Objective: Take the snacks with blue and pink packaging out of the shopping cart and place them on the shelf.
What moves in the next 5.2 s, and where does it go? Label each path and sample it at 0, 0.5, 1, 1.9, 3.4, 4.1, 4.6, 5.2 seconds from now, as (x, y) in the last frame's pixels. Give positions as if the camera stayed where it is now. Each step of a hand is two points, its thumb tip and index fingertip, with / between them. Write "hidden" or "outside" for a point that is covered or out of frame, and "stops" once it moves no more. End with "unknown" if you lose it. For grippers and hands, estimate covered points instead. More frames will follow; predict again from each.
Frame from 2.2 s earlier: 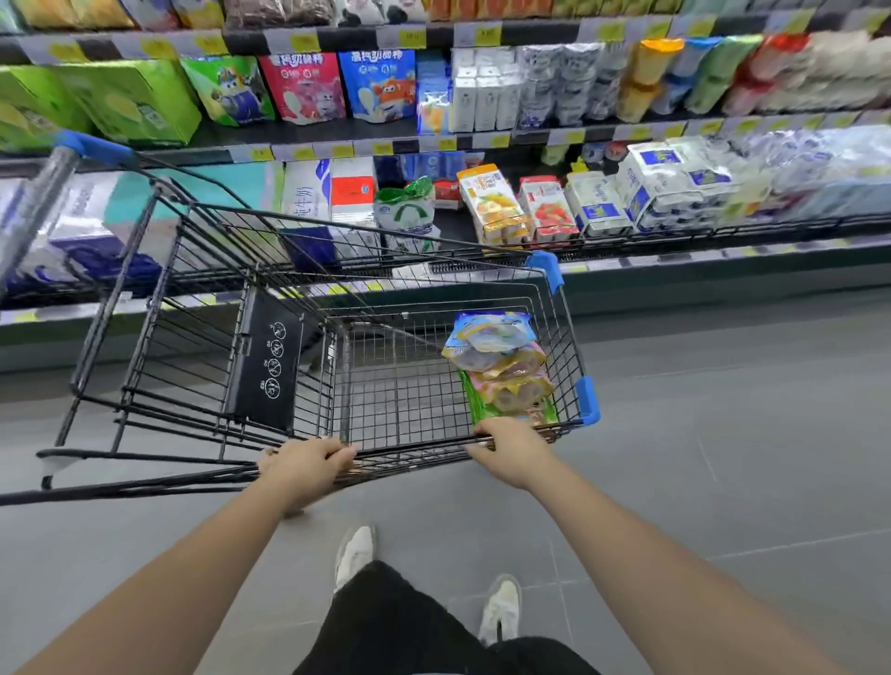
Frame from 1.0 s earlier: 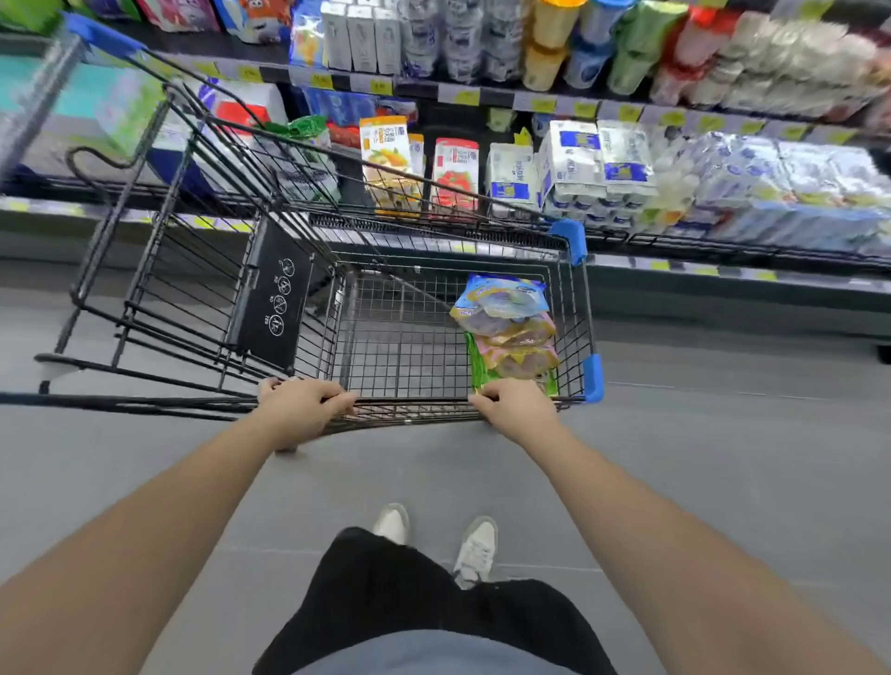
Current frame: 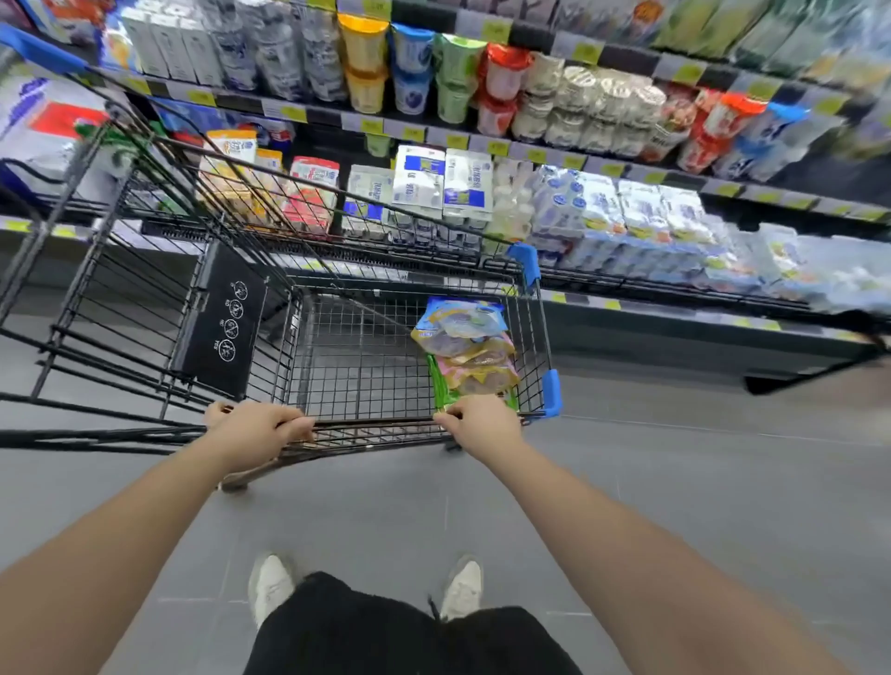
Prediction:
black wire shopping cart: (299, 323) (383, 330) (464, 342) (552, 349) (565, 366) stops
blue cheese snack pouch: (461, 324) (461, 324) (461, 324) (461, 324) (461, 324) (747, 319) (721, 329) (692, 335)
left hand: (309, 411)/(306, 440) (440, 420)/(431, 445) (555, 433)/(552, 454) (694, 446)/(685, 464) (808, 384)/(773, 375) (725, 317)/(689, 322) (707, 325)/(678, 342) (694, 340)/(674, 335)
right hand: (436, 409)/(451, 422) (549, 417)/(562, 425) (654, 424)/(670, 431) (772, 435)/(780, 439) (877, 389)/(858, 381) (785, 317)/(771, 313) (758, 324)/(745, 318) (755, 324)/(743, 320)

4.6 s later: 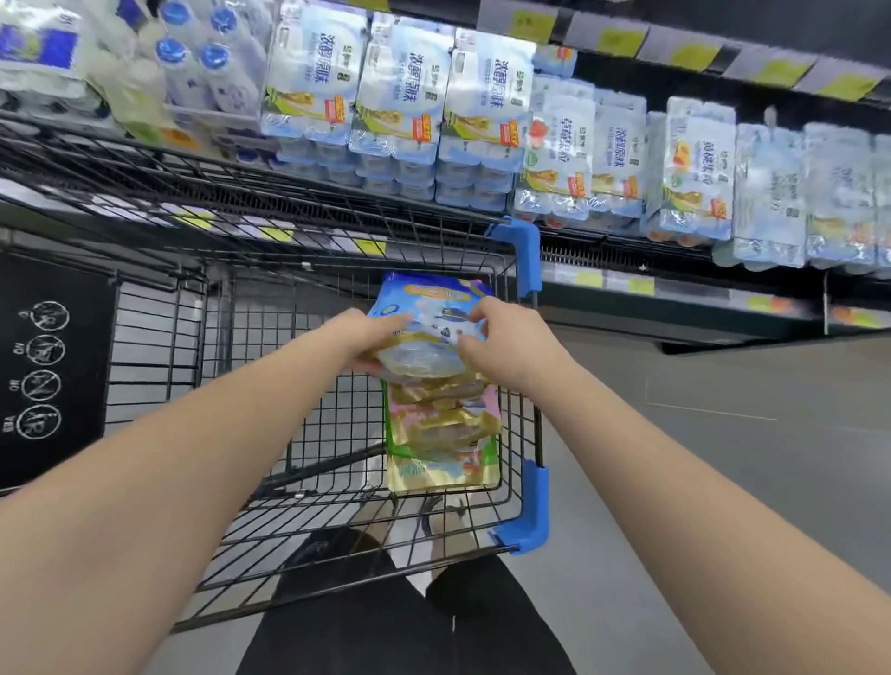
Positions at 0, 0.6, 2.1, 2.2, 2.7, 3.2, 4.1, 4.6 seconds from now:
blue cheese snack pouch: (429, 327) (404, 329) (279, 347) (279, 346) (283, 322) (344, 235) (838, 240) (791, 131)
blue cheese snack pouch: hidden (463, 337) (381, 326) (378, 328) (423, 316) (545, 281) outside outside
left hand: (415, 316)/(381, 337) (387, 341)/(379, 324) (236, 366)/(240, 333) (234, 362)/(240, 333) (221, 359)/(235, 312) (250, 290)/(294, 235) outside outside
right hand: (464, 332)/(471, 311) (465, 330)/(470, 314) (354, 351)/(365, 351) (362, 352)/(367, 345) (434, 329)/(431, 314) (576, 301)/(567, 269) outside outside

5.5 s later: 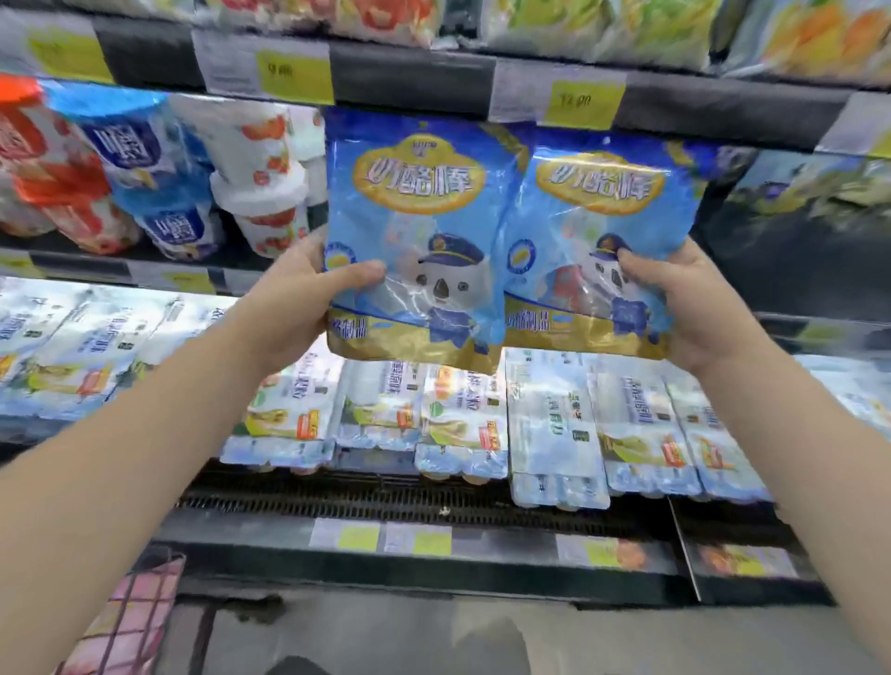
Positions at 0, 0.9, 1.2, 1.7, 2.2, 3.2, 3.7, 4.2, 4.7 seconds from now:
blue cheese snack pouch: (420, 239) (499, 234) (511, 232) (527, 216) (525, 214) (524, 216) (600, 209) (657, 195) (662, 183)
blue cheese snack pouch: (599, 244) (649, 216) (663, 193) (661, 168) (643, 154) (651, 152) (590, 145) stops
left hand: (381, 271)/(385, 242) (465, 228)/(473, 207) (480, 221)/(485, 197) (496, 209)/(496, 185) (497, 214)/(489, 182) (489, 211)/(486, 188) (568, 201)/(563, 184) (631, 192)/(608, 171) (607, 228)/(593, 145)
right hand: (616, 258)/(608, 228) (678, 203)/(662, 193) (687, 184)/(677, 165) (675, 164)/(677, 148) (642, 186)/(659, 174) (634, 198)/(664, 191) (685, 181)/(682, 187) (626, 244)/(666, 200) (633, 225)/(688, 204)

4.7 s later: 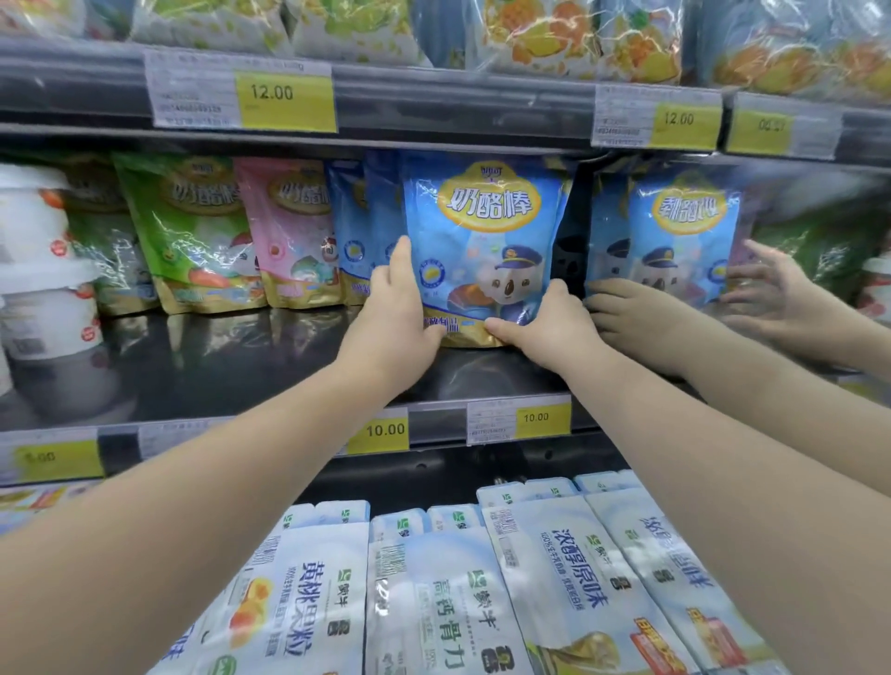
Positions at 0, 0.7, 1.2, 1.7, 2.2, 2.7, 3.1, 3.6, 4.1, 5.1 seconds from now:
blue cheese snack pouch: (480, 250) (468, 246) (455, 247) (456, 252) (435, 269) stops
left hand: (449, 322)/(402, 235) (434, 318)/(394, 250) (424, 320)/(379, 252) (422, 327)/(371, 259) (392, 347)/(359, 289) (239, 304)/(233, 268) unknown
right hand: (485, 322)/(538, 297) (473, 316)/(516, 292) (462, 322)/(506, 295) (456, 337)/(503, 309) (482, 352)/(528, 328) (369, 316)/(387, 292) unknown

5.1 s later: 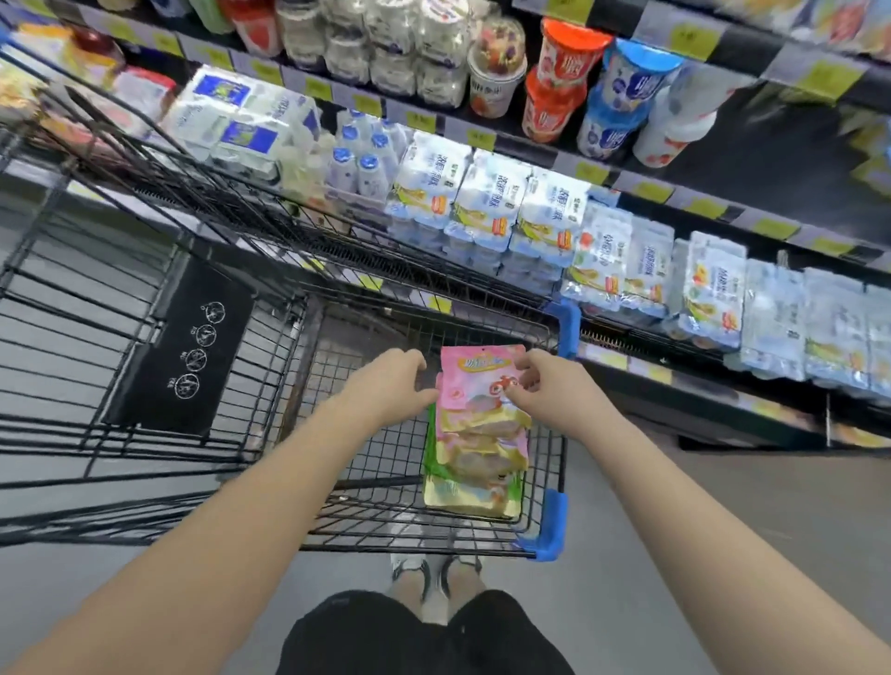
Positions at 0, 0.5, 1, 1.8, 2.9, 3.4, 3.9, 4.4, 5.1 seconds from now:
pink cheese snack pouch: (480, 390) (479, 388) (481, 391) (439, 379) (379, 396) (365, 356) (424, 284) (561, 293) (738, 300)
pink cheese snack pouch: (482, 451) (482, 451) (482, 451) (484, 419) (472, 413) (489, 359) (619, 308) (821, 360) outside
left hand: (439, 389)/(422, 364) (457, 408)/(442, 403) (486, 388)/(466, 402) (432, 398)/(428, 379) (366, 426)/(364, 402) (353, 398)/(349, 374) (417, 345)/(411, 301) (595, 373)/(568, 316) (856, 385)/(839, 343)
right hand: (507, 383)/(516, 363) (504, 393)/(506, 383) (511, 391)/(515, 377) (501, 401)/(518, 390) (465, 426)/(475, 430) (499, 391)/(494, 379) (627, 362)/(622, 328) (823, 426)/(809, 379) outside

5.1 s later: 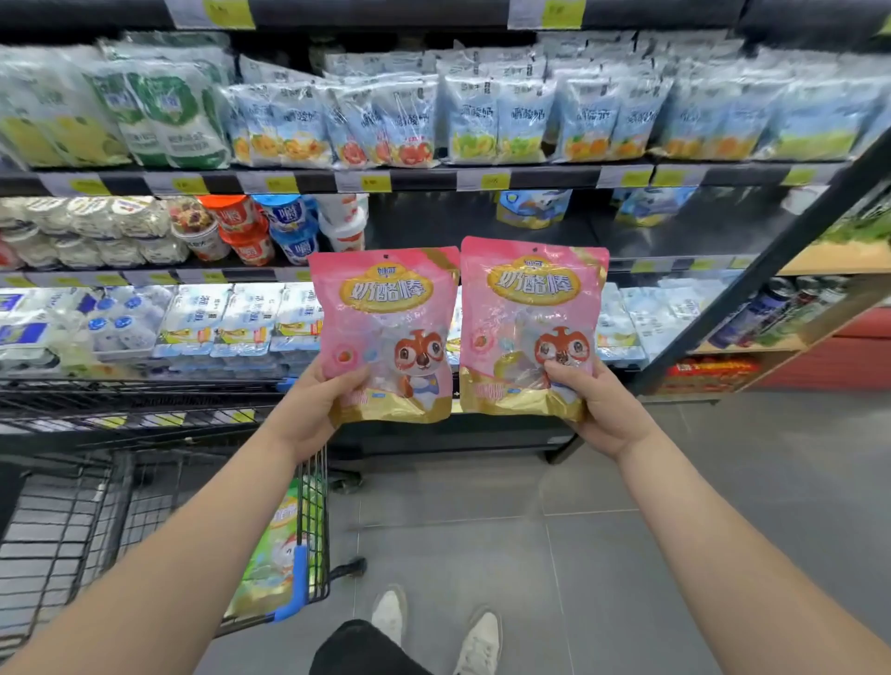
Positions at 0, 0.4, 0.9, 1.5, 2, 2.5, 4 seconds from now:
pink cheese snack pouch: (386, 335) (396, 294) (412, 275) (430, 248) (431, 227) (440, 188) (452, 158)
pink cheese snack pouch: (529, 328) (521, 296) (516, 272) (523, 242) (516, 232) stops
left hand: (369, 374)/(374, 349) (378, 309)/(386, 299) (395, 283)/(395, 280) (423, 260)/(415, 250) (426, 239)/(420, 231) (432, 198)/(432, 197) (453, 190)/(439, 163)
right hand: (544, 365)/(536, 343) (535, 326)/(528, 310) (526, 299)/(519, 292) (528, 270)/(527, 249) (525, 257)/(522, 231) stops

